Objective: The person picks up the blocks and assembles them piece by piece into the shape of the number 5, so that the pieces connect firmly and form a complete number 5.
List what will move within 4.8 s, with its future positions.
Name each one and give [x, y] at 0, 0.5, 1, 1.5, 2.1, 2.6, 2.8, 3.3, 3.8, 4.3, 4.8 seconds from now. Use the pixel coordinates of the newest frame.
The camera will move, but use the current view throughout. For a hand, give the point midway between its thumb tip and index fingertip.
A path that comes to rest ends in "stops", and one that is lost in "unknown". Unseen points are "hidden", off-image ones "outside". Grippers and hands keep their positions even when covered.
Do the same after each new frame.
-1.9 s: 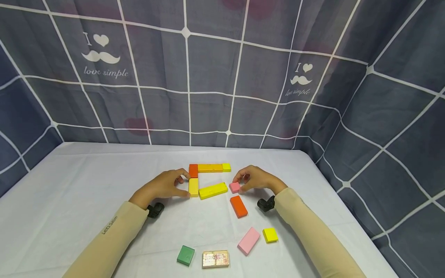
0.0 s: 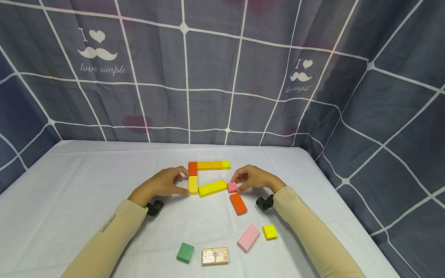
right hand: [235, 189] [235, 188] [239, 188] [240, 200] [240, 205] stops

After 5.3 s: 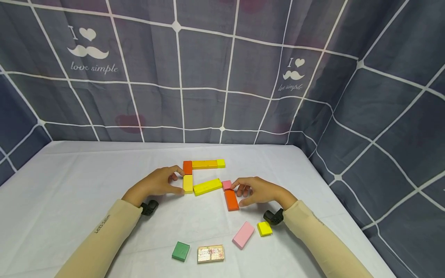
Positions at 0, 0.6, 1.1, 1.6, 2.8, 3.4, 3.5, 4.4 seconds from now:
left hand: [181, 187] [181, 187] [181, 187] [181, 187] [181, 187] [177, 193] [176, 199] [173, 250]
right hand: [234, 200] [236, 200] [237, 199] [240, 211] [245, 234] [245, 235] [245, 235] [243, 231]

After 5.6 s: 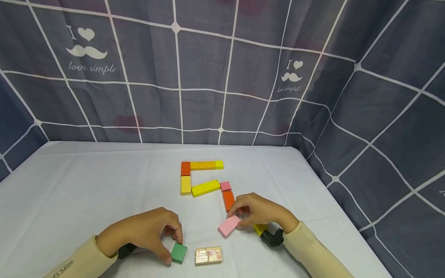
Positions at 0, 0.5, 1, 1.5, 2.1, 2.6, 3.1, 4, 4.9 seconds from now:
right hand: [232, 226] [231, 224] [230, 223] [229, 223] [230, 222] [230, 221] [230, 221] [231, 220] [221, 236]

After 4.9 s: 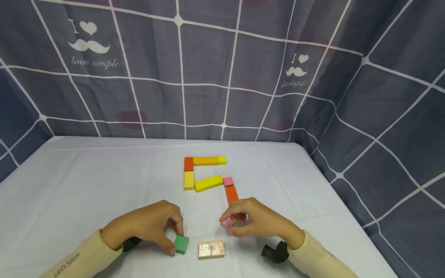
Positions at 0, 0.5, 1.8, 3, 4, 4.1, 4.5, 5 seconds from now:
shiny gold patterned block: [211, 249] [211, 249] [209, 237] [210, 232] stops
right hand: [224, 231] [218, 247] [215, 241] [216, 236] [217, 235] [217, 235] [217, 234] [221, 231]

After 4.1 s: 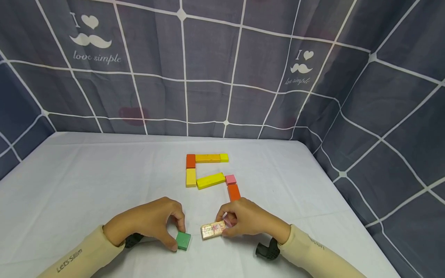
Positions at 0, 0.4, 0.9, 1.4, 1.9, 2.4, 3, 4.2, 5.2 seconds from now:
green square block: [183, 241] [185, 237] [187, 235] [188, 234] [189, 233] stops
small yellow square block: [267, 219] [267, 219] [267, 219] [267, 219] [267, 219] [265, 220] [265, 219] [262, 217] [243, 207]
left hand: [177, 246] [181, 242] [182, 241] [183, 240] [186, 238] [185, 236] [187, 234] [186, 236] [186, 237]
right hand: [219, 233] [219, 232] [223, 229] [251, 218] [265, 218] [266, 222] [266, 222] [263, 221] [243, 211]

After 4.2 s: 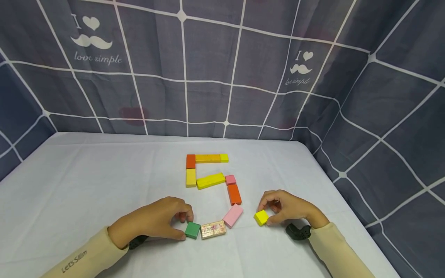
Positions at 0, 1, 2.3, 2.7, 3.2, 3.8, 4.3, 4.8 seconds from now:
small yellow square block: [261, 217] [242, 207] [208, 205] [203, 204] stops
right hand: [263, 221] [243, 211] [209, 209] [203, 208] [204, 205] [224, 197] [237, 211] [237, 215]

